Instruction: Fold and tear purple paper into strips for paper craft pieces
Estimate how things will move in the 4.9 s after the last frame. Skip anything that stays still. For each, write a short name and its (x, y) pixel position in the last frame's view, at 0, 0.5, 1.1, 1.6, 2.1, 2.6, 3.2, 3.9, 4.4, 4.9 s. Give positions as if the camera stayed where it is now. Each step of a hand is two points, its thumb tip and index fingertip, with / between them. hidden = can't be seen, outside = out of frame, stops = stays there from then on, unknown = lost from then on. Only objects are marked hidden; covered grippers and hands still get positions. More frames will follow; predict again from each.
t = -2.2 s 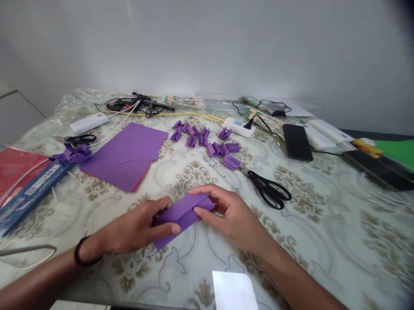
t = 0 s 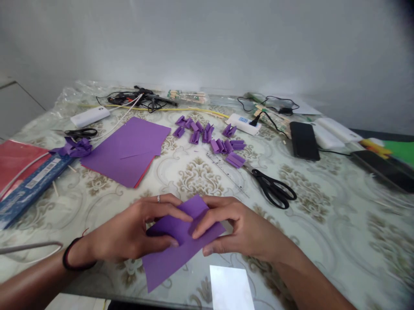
small purple paper sheet: (182, 238) (181, 219) (181, 216) (177, 240) (191, 215) (187, 217) (185, 213) (185, 204) (186, 198) (179, 194)
left hand: (180, 242)/(194, 226) (186, 248)/(198, 213) (183, 226)/(173, 204) (185, 218)/(180, 217) (174, 205)/(168, 184) (176, 210)/(183, 201) (175, 208)/(185, 203) (176, 210)/(182, 205) (172, 203)/(180, 199) (172, 195)/(166, 203)
right hand: (199, 259)/(192, 242) (188, 220)/(194, 225) (186, 207)/(187, 212) (176, 223)/(184, 228) (189, 219)/(185, 205) (195, 210)/(189, 205) (194, 210)/(188, 201) (196, 207)/(192, 205) (196, 203)/(194, 199) (189, 209)/(189, 208)

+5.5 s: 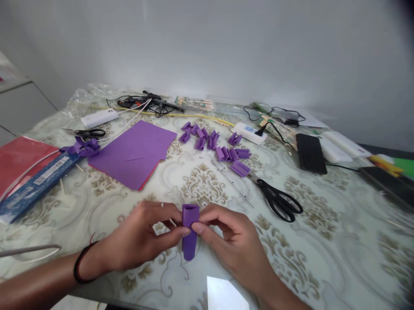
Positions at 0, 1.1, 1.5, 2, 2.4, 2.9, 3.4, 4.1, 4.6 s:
small purple paper sheet: (190, 231) (183, 247) (178, 257) (174, 247) (176, 239) (182, 232) (190, 223) (189, 214) (189, 210)
left hand: (191, 233)/(192, 233) (188, 234)/(186, 245) (189, 234)/(184, 250) (189, 225)/(188, 241) (187, 220)/(187, 240) (185, 218)/(181, 236) (187, 223)/(183, 240) (189, 221)/(186, 236) (187, 221)/(182, 238)
right hand: (191, 223)/(195, 231) (194, 235)/(202, 252) (194, 235)/(198, 254) (194, 224)/(198, 238) (196, 217)/(200, 232) (194, 213)/(197, 229) (194, 213)/(197, 227) (189, 220)/(193, 232) (188, 220)/(191, 230)

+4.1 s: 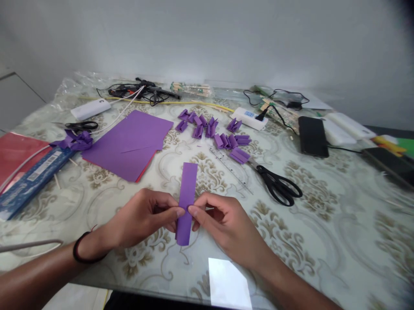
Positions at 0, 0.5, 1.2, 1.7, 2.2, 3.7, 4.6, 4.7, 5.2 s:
small purple paper sheet: (186, 203) (186, 199) (189, 189) (183, 178) (186, 178) (193, 201) (189, 201) (186, 199) (191, 204)
left hand: (186, 210)/(183, 225) (185, 210)/(180, 226) (186, 213)/(183, 224) (187, 208)/(183, 220) (192, 218)/(182, 233) (184, 215)/(179, 229) (179, 211)/(171, 229) (178, 209)/(170, 225) (183, 214)/(174, 228)
right hand: (186, 209)/(190, 221) (185, 209)/(189, 219) (185, 209)/(189, 220) (185, 209)/(189, 225) (186, 209)/(191, 225) (184, 218)/(195, 228) (210, 203)/(217, 207) (222, 194)/(229, 197) (193, 208)/(198, 215)

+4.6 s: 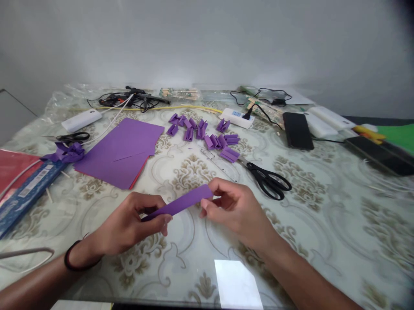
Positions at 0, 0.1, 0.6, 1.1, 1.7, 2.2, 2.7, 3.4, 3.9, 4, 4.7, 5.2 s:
small purple paper sheet: (180, 204) (178, 202) (182, 208) (175, 202) (172, 207) (182, 198) (174, 204) (170, 203) (144, 180) (157, 199) (184, 209) (178, 202)
left hand: (171, 215)/(165, 234) (170, 214)/(164, 230) (175, 218)/(167, 232) (179, 216)/(179, 221) (171, 219)/(168, 224) (138, 175)/(136, 181) (173, 213)/(172, 223) (169, 208)/(165, 221) (142, 185)/(142, 199) (154, 198)/(155, 210) (174, 221)/(186, 198) (167, 211)/(184, 191)
right hand: (200, 204)/(207, 208) (211, 195)/(217, 197) (184, 211)/(190, 217) (183, 211)/(191, 222) (176, 226)/(193, 233) (186, 213)/(198, 222) (180, 219)/(188, 226) (187, 216)/(194, 219) (204, 195)/(209, 201) (200, 198)/(201, 204) (178, 216)/(184, 233) (199, 192)/(203, 202)

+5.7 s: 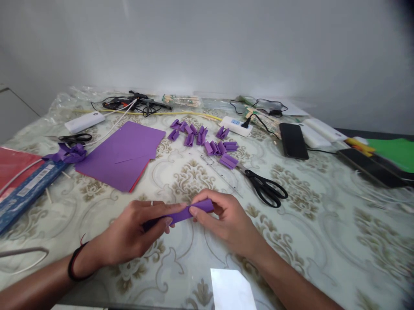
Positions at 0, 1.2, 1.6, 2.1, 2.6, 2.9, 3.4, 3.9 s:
small purple paper sheet: (181, 214) (177, 218) (176, 213) (172, 224) (175, 219) (196, 202) (174, 223) (175, 224)
left hand: (172, 220)/(188, 210) (168, 218)/(170, 226) (167, 212)/(169, 219) (169, 223)/(176, 230) (159, 217)/(166, 223) (147, 194)/(151, 195) (167, 222)/(171, 227) (161, 223)/(168, 227)
right hand: (190, 208)/(192, 212) (199, 217)/(199, 222) (194, 212)/(192, 209) (181, 222)/(179, 230) (194, 218)/(194, 227) (214, 200)/(215, 205) (189, 220)/(189, 227) (189, 222)/(188, 232)

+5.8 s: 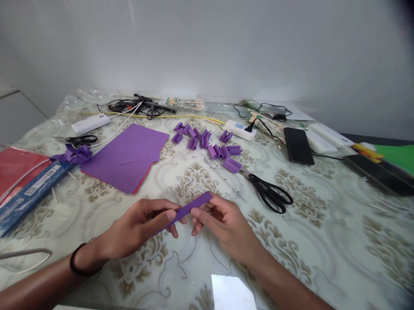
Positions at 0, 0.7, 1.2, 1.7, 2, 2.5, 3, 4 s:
small purple paper sheet: (184, 212) (182, 218) (181, 226) (180, 227) (181, 223) (183, 216) (182, 217) (175, 239)
left hand: (180, 213)/(188, 224) (179, 213)/(185, 215) (185, 227)/(187, 214) (181, 219)/(178, 193) (181, 222)/(181, 208) (183, 223)/(181, 199) (176, 215)/(176, 207) (178, 219)/(174, 228)
right hand: (189, 209)/(191, 215) (188, 214)/(187, 212) (188, 212)/(195, 192) (184, 218)/(187, 214) (185, 217)/(187, 214) (186, 219)/(202, 218) (200, 199)/(201, 204) (176, 234)/(182, 244)

